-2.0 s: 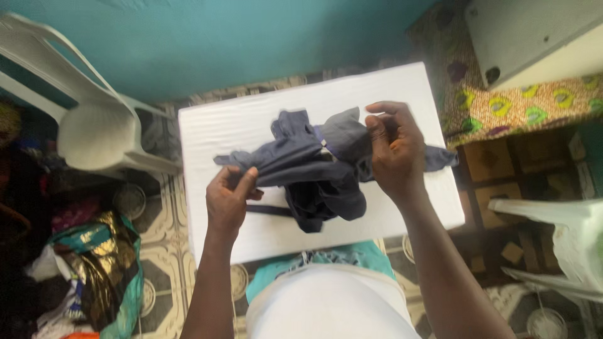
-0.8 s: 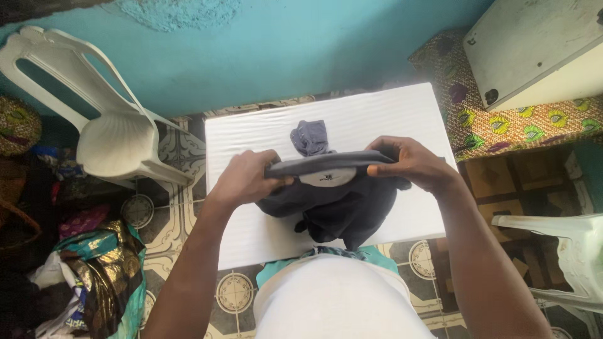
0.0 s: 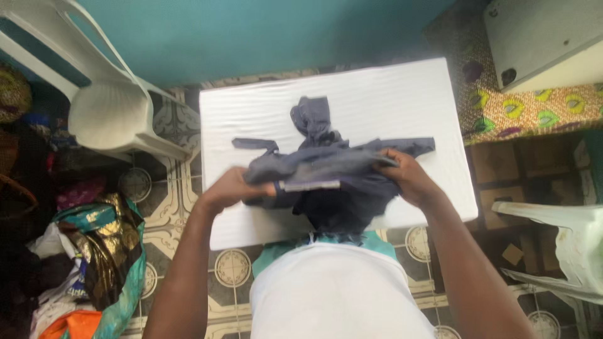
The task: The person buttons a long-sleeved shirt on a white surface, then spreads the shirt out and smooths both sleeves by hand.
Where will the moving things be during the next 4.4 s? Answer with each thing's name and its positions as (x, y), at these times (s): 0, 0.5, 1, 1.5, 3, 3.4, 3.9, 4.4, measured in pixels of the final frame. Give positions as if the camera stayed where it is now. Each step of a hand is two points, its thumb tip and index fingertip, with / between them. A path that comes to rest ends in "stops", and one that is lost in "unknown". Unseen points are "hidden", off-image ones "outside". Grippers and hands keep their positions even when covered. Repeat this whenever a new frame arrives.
dark blue long-sleeved shirt: (328, 169) (327, 124) (332, 92) (312, 146) (304, 145) (305, 144) (312, 149) (316, 151)
left hand: (272, 191)/(267, 186) (224, 85)/(209, 104) (208, 147)/(199, 161) (251, 247)/(252, 236) (237, 199)/(241, 197) (317, 218)/(313, 210) (327, 215)/(328, 204) (333, 220)/(331, 211)
right hand: (376, 162)/(373, 153) (482, 43)/(473, 42) (453, 129)/(456, 132) (401, 234)/(395, 218) (360, 215)/(362, 209) (350, 218)/(342, 206) (346, 217)/(342, 208) (345, 216)/(343, 208)

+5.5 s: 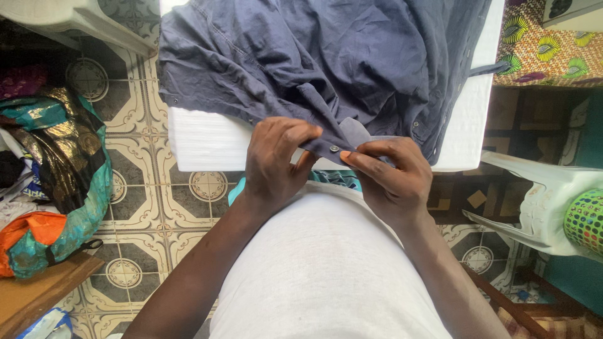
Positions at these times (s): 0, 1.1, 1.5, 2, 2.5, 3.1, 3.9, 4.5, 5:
left hand: (324, 145)/(314, 135) (285, 120)/(282, 104) (292, 130)/(284, 104) (282, 117)/(283, 102) (275, 114)/(255, 103) (249, 103)/(268, 89) (223, 92)/(229, 71) (228, 93)/(217, 72) (218, 91)/(219, 74)
right hand: (343, 162)/(345, 157) (354, 163)/(354, 157) (351, 164)/(352, 158) (352, 166)/(353, 158) (353, 170)/(358, 164) (381, 158)/(382, 152) (394, 162)/(389, 154) (399, 160)/(397, 154) (401, 160)/(398, 154)

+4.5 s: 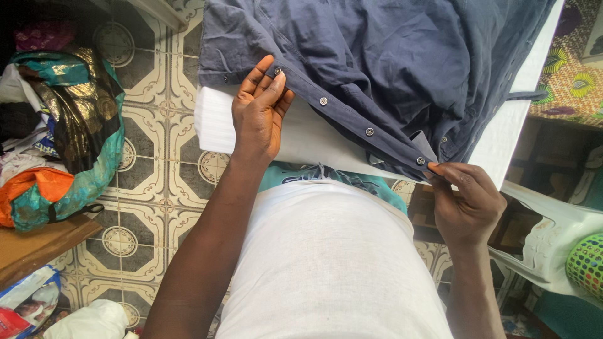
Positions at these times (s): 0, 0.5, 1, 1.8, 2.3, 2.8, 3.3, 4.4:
dark blue long-sleeved shirt: (382, 66) (384, 65) (386, 65) (386, 66) (393, 67) (419, 55) (411, 58) (340, 36)
left hand: (279, 80)/(270, 58) (270, 77)/(272, 61) (270, 76)/(272, 61) (233, 75)/(228, 44) (235, 75)/(224, 58) (362, 143)/(365, 134) (322, 122)/(326, 117) (355, 95)/(383, 30)
right hand: (435, 173)/(434, 167) (437, 173)/(436, 167) (438, 172)/(439, 166) (472, 178)/(473, 174) (477, 170)/(480, 167) (364, 164)/(384, 126) (454, 156)/(461, 145) (358, 125)/(362, 112)

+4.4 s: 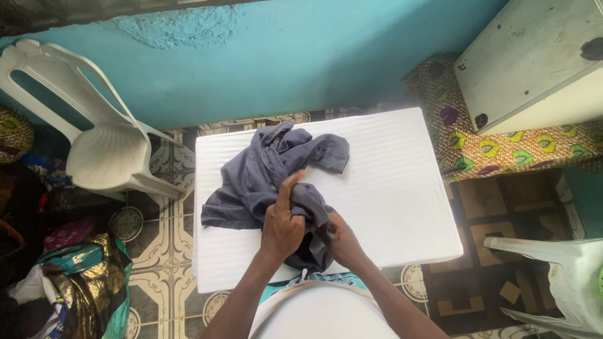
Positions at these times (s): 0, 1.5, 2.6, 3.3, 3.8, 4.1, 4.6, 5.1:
dark blue long-sleeved shirt: (275, 179) (303, 134) (301, 177) (259, 132) (281, 174) (279, 174) (292, 176) (291, 175)
left hand: (292, 212)/(293, 171) (235, 163)/(237, 160) (266, 233)/(262, 226) (224, 136)/(203, 141) (251, 222)/(253, 211) (260, 214)/(260, 204) (269, 205)/(260, 196) (269, 205)/(264, 197)
right hand: (314, 229)/(315, 219) (377, 155)/(373, 144) (313, 228)/(308, 215) (283, 144)/(292, 132) (291, 235)/(289, 212) (286, 209)/(283, 195) (292, 202)/(288, 189) (291, 207)/(291, 196)

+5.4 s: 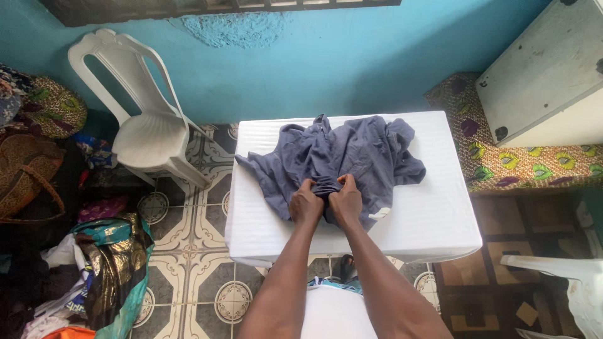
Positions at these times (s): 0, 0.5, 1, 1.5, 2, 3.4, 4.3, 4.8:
left hand: (314, 194)/(313, 182) (318, 195)/(315, 184) (305, 184)/(301, 183) (312, 188)/(306, 182) (323, 195)/(318, 181) (314, 186)/(310, 176) (316, 196)/(317, 183) (309, 182)/(305, 177)
right hand: (338, 191)/(343, 182) (343, 197)/(348, 186) (333, 198)/(330, 186) (331, 195)/(332, 187) (346, 191)/(351, 185) (340, 196)/(339, 185) (344, 191)/(344, 183) (329, 199)/(329, 189)

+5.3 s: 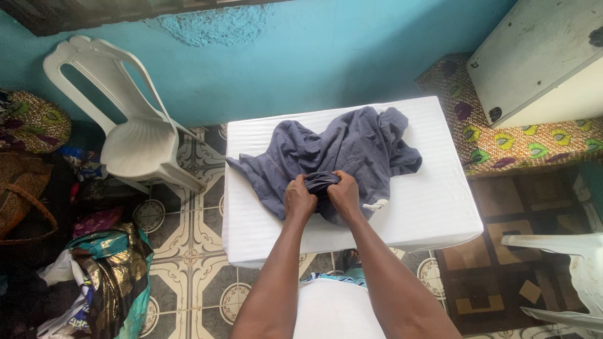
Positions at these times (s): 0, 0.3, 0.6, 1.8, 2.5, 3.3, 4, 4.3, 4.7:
dark blue long-sleeved shirt: (330, 158) (326, 160) (328, 159) (336, 157) (340, 158) (334, 161) (329, 154) (328, 171) (328, 178)
left hand: (307, 193)/(307, 177) (302, 184)/(302, 174) (306, 182)/(308, 170) (320, 186)/(324, 186) (304, 162)/(321, 167) (280, 180)/(282, 183) (189, 151)/(200, 156) (208, 174)/(204, 180) (241, 226)/(233, 229)
right hand: (336, 183)/(331, 172) (327, 193)/(325, 187) (329, 193)/(325, 182) (333, 178)/(333, 167) (321, 175)/(317, 171) (402, 140)/(395, 142) (495, 133)/(496, 143) (477, 164)/(487, 165) (439, 215)/(453, 214)

